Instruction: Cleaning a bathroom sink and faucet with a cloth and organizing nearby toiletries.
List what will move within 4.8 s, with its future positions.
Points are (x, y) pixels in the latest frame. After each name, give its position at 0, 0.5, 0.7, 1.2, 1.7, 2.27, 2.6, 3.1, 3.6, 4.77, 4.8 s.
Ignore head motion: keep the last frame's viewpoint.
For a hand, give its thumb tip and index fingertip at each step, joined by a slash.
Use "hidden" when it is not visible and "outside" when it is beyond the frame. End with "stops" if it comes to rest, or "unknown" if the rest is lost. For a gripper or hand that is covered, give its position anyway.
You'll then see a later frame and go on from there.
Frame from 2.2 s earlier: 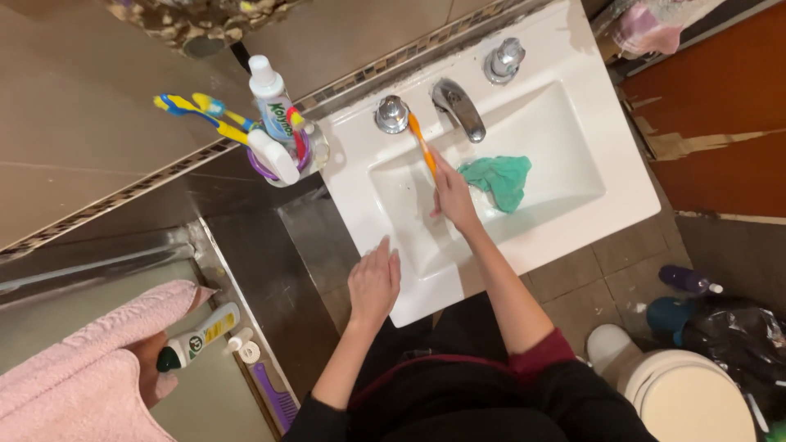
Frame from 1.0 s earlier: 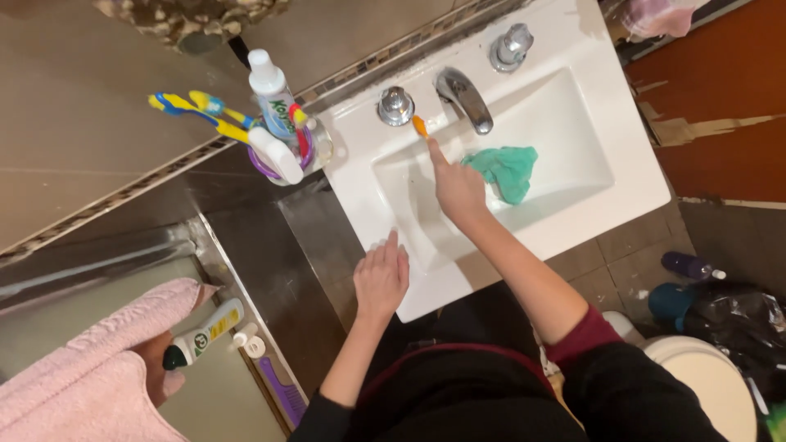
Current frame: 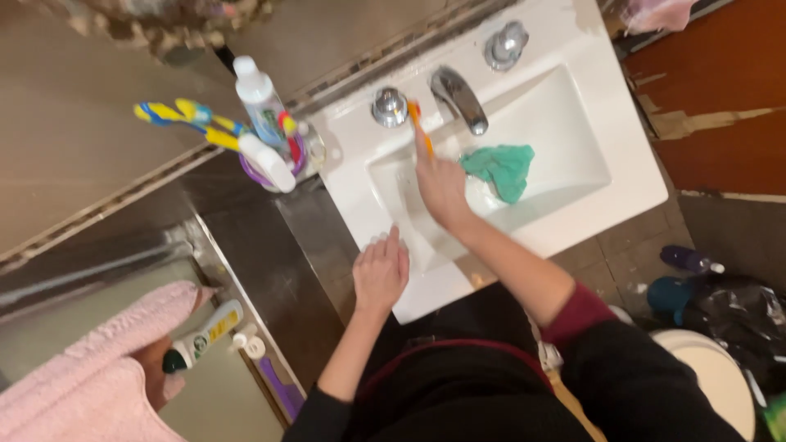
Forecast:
orange toothbrush: (427, 145) (489, 186) (504, 179) (496, 175) (491, 180) (439, 142) (426, 135) (420, 125) (467, 119) (506, 84) (514, 79)
chrome tap knob: (389, 107) (386, 90) (388, 94) stops
left hand: (401, 244)/(394, 223) (392, 107)/(399, 71) (386, 99)/(387, 78) (379, 112)/(376, 81) (399, 118)/(382, 123) (391, 176)/(383, 188) (391, 193)/(383, 207) (401, 200)/(393, 213) (409, 204)/(400, 218) (459, 125)/(471, 131) (460, 125)/(472, 130)
right hand: (429, 160)/(427, 115) (492, 196)/(484, 170) (513, 182)/(501, 160) (500, 167)/(477, 167) (493, 176)/(471, 177) (437, 164)/(438, 126) (432, 165)/(429, 122) (425, 148)/(423, 104) (487, 151)/(468, 116) (517, 90)/(484, 87) (527, 87)/(484, 86)

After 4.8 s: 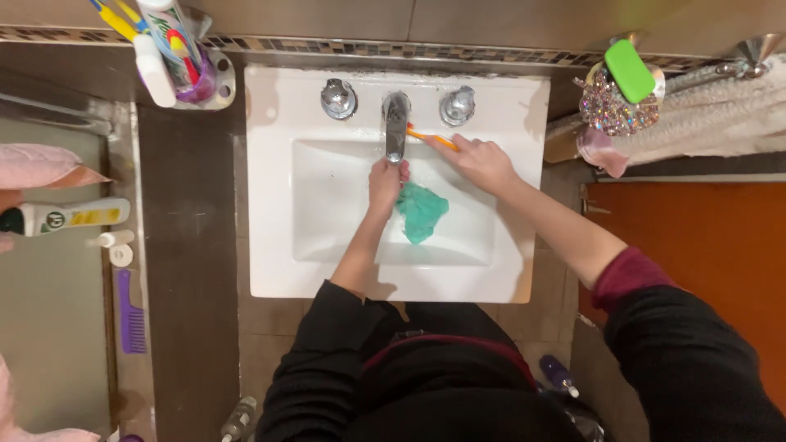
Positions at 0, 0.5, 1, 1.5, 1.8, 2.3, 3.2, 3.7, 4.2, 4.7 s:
orange toothbrush: (447, 144) (439, 143) (438, 143) (434, 109) (427, 116) (440, 112) (436, 139) (439, 141) (428, 142) (422, 128)
left hand: (395, 159)/(404, 169) (393, 169)/(404, 174) (383, 174)/(388, 178) (393, 170)/(397, 173) (389, 162)/(392, 169) (368, 173)/(375, 181) (364, 173)/(374, 180) (370, 175)/(380, 184) (381, 165)/(392, 176) (388, 167)/(397, 178)
right hand: (455, 157)/(420, 135) (439, 159)/(428, 127) (444, 150)/(436, 124) (431, 116)/(417, 101) (435, 115)/(416, 106) (453, 115)/(432, 99) (465, 153)/(425, 140) (454, 160)/(424, 143) (434, 152)/(430, 127) (421, 146)/(424, 115)

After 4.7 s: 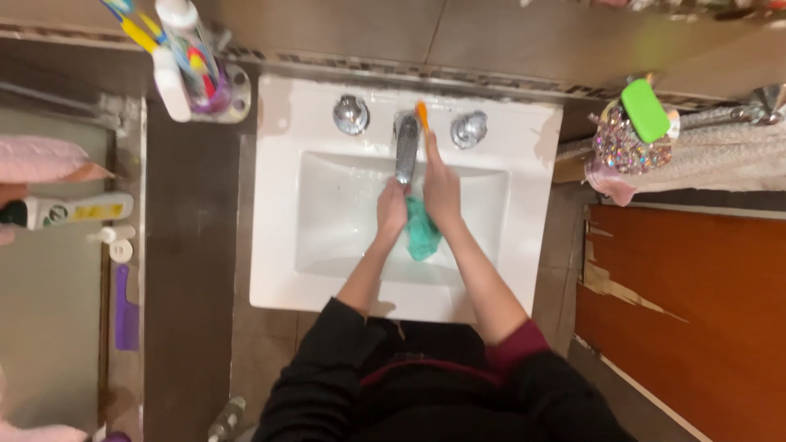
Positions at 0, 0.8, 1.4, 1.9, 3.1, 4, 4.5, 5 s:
orange toothbrush: (431, 142) (434, 147) (473, 189) (491, 170) (496, 158) (533, 143) (524, 147) (450, 146)
left hand: (394, 178)/(402, 190) (383, 194)/(392, 207) (396, 196)/(406, 208) (397, 200)/(406, 211) (400, 183)/(408, 199) (375, 193)/(384, 195) stops
right hand: (429, 160)/(434, 130) (460, 164)/(421, 143) (478, 201)/(477, 176) (491, 180)/(495, 145) (501, 182)/(504, 138) (532, 148)/(524, 123) (526, 159)/(509, 132) (453, 169)/(450, 129)

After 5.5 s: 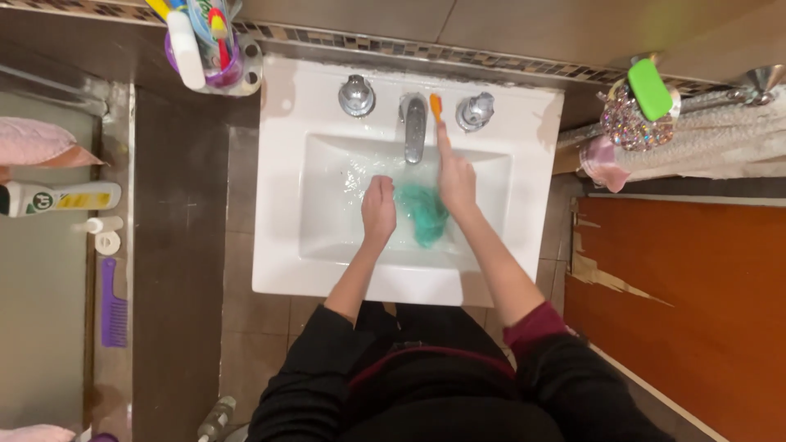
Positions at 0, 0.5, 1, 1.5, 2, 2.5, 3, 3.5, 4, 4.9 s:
orange toothbrush: (443, 138) (454, 128) (455, 175) (404, 186) (357, 210) (367, 204) (532, 226) (528, 194) stops
green cloth: (424, 212) (424, 212) (424, 212) (424, 212) (424, 212) (424, 212) (424, 212) (430, 220) (416, 229) (409, 225)
left hand: (385, 178)/(390, 182) (381, 176)/(387, 180) (390, 175)/(393, 178) (359, 175)/(366, 176) (289, 200)/(302, 205) (296, 191)/(303, 200) (401, 211)/(397, 209) (417, 212)/(425, 200) (413, 249)/(410, 229) (393, 224)/(395, 225)
right hand: (451, 158)/(446, 116) (456, 140)/(451, 105) (462, 189)/(449, 155) (408, 197)/(408, 169) (360, 218)/(351, 194) (367, 208)/(366, 186) (523, 226)/(534, 224) (476, 209)/(478, 194) (434, 216)/(430, 214) (443, 220)/(445, 216)

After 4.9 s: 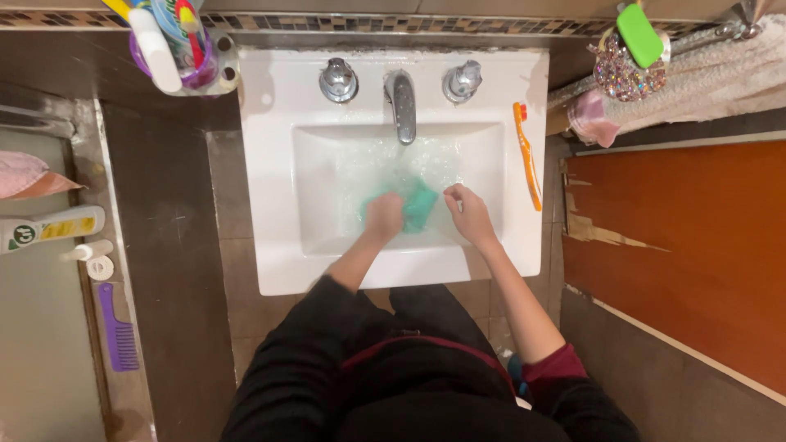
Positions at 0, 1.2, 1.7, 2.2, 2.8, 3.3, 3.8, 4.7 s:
green cloth: (410, 206) (411, 194) (429, 222) (493, 185) (470, 127) (464, 138) (455, 136) (437, 135)
left hand: (394, 207)/(396, 208) (402, 173)/(401, 179) (390, 201)/(395, 213) (363, 111)/(341, 90) (352, 132)/(335, 98) (365, 149)/(351, 113) (402, 153)/(398, 131) (383, 167)/(380, 146)
right hand: (446, 196)/(447, 192) (417, 173)/(413, 176) (470, 187)/(458, 202) (548, 162)/(524, 172) (474, 120)/(504, 75) (469, 128)/(505, 75) (459, 155)/(476, 103) (454, 122)/(437, 90)

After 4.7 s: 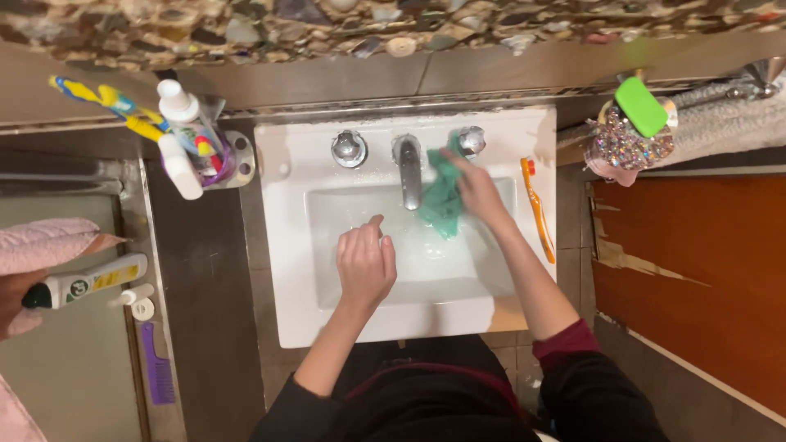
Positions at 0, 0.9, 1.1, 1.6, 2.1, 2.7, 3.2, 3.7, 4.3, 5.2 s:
green cloth: (442, 193) (419, 184) (407, 184) (406, 188) (397, 203) (405, 206) (410, 212) (401, 263) (405, 273) (378, 235)
left hand: (385, 236)/(381, 216) (382, 231)/(378, 213) (366, 221)/(364, 202) (366, 228)/(361, 212) (352, 250)/(345, 232) (359, 256)/(353, 234) (358, 259)/(346, 237) (380, 231)/(386, 229) (396, 245)/(413, 249) (375, 220)/(382, 228)
right hand: (460, 178)/(441, 149) (409, 142)/(402, 149) (417, 177)/(404, 181) (414, 155)/(399, 156) (425, 195)/(421, 163) (440, 197)/(432, 182) (453, 206)/(442, 186) (425, 252)/(419, 258) (438, 231)/(404, 244) (386, 222)/(376, 223)

